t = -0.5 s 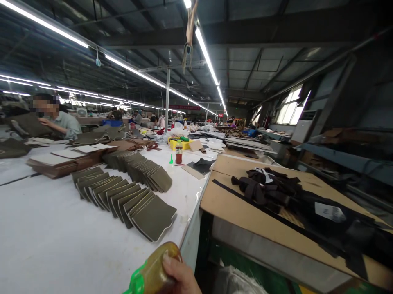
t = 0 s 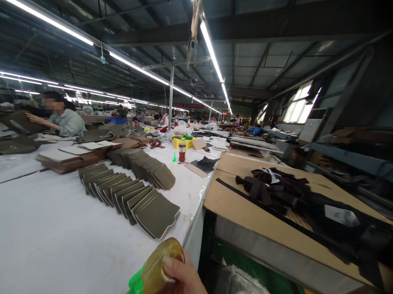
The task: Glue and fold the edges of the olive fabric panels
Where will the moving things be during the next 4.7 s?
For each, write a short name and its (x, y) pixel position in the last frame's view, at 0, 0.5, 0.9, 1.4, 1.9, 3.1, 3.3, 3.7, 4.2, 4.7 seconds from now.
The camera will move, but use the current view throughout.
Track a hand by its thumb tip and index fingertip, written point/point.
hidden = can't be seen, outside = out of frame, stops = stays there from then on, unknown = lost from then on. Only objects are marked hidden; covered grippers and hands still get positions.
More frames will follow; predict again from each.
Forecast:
glue bottle with green nozzle: (161, 266) (139, 265) (114, 273) (103, 280) (111, 268) outside outside outside (119, 276) (124, 264)
right hand: (169, 261)/(162, 251) (131, 271)/(142, 249) (100, 285)/(121, 247) outside/(106, 255) (97, 281)/(115, 248) outside/(111, 282) outside/(107, 288) outside/(111, 284) (108, 282)/(124, 256) (114, 271)/(131, 245)

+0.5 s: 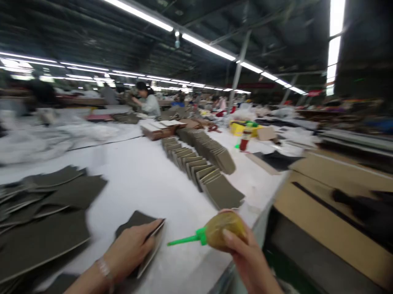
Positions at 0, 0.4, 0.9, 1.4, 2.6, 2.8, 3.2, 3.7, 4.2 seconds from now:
glue bottle with green nozzle: (222, 229) (197, 224) (189, 225) (192, 219) (189, 248) (187, 253) (188, 251) (195, 228) (197, 221)
olive fabric panel: (140, 235) (131, 241) stops
right hand: (221, 232)/(220, 218) (190, 228)/(199, 208) (181, 230)/(189, 208) (185, 223)/(193, 206) (184, 242)/(190, 228) (182, 246)/(189, 231) (184, 244)/(190, 229) (190, 227)/(196, 215) (192, 222)/(199, 209)

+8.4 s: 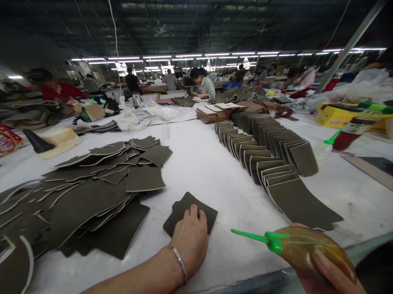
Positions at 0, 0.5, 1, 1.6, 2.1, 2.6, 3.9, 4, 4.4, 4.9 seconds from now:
glue bottle with green nozzle: hidden (309, 248) (283, 239) (255, 232) (260, 227) (262, 227) (256, 252) (255, 254) (259, 244) (258, 241)
left hand: (204, 236)/(203, 218) (206, 239)/(205, 221) (205, 230)/(207, 224) (206, 229)/(209, 224) (206, 229)/(212, 220) (204, 230)/(213, 218) stops

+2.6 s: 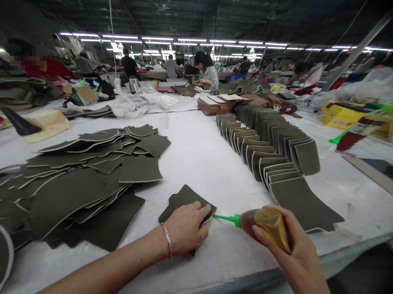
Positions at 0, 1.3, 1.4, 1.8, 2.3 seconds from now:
glue bottle with green nozzle: (264, 226) (256, 252) (256, 253) (260, 243) (259, 240)
right hand: (255, 226)/(263, 211) (253, 245)/(256, 229) (253, 244)/(256, 228) (256, 241)/(260, 225) (255, 241)/(261, 224)

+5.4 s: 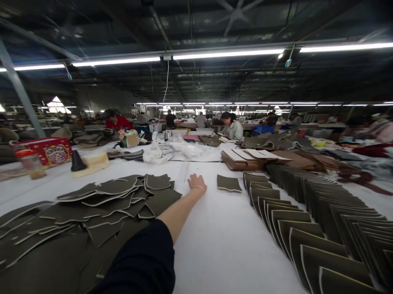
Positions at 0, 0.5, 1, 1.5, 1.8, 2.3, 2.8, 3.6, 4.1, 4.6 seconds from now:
olive fabric panel: hidden hidden (201, 220) outside outside outside outside outside outside outside

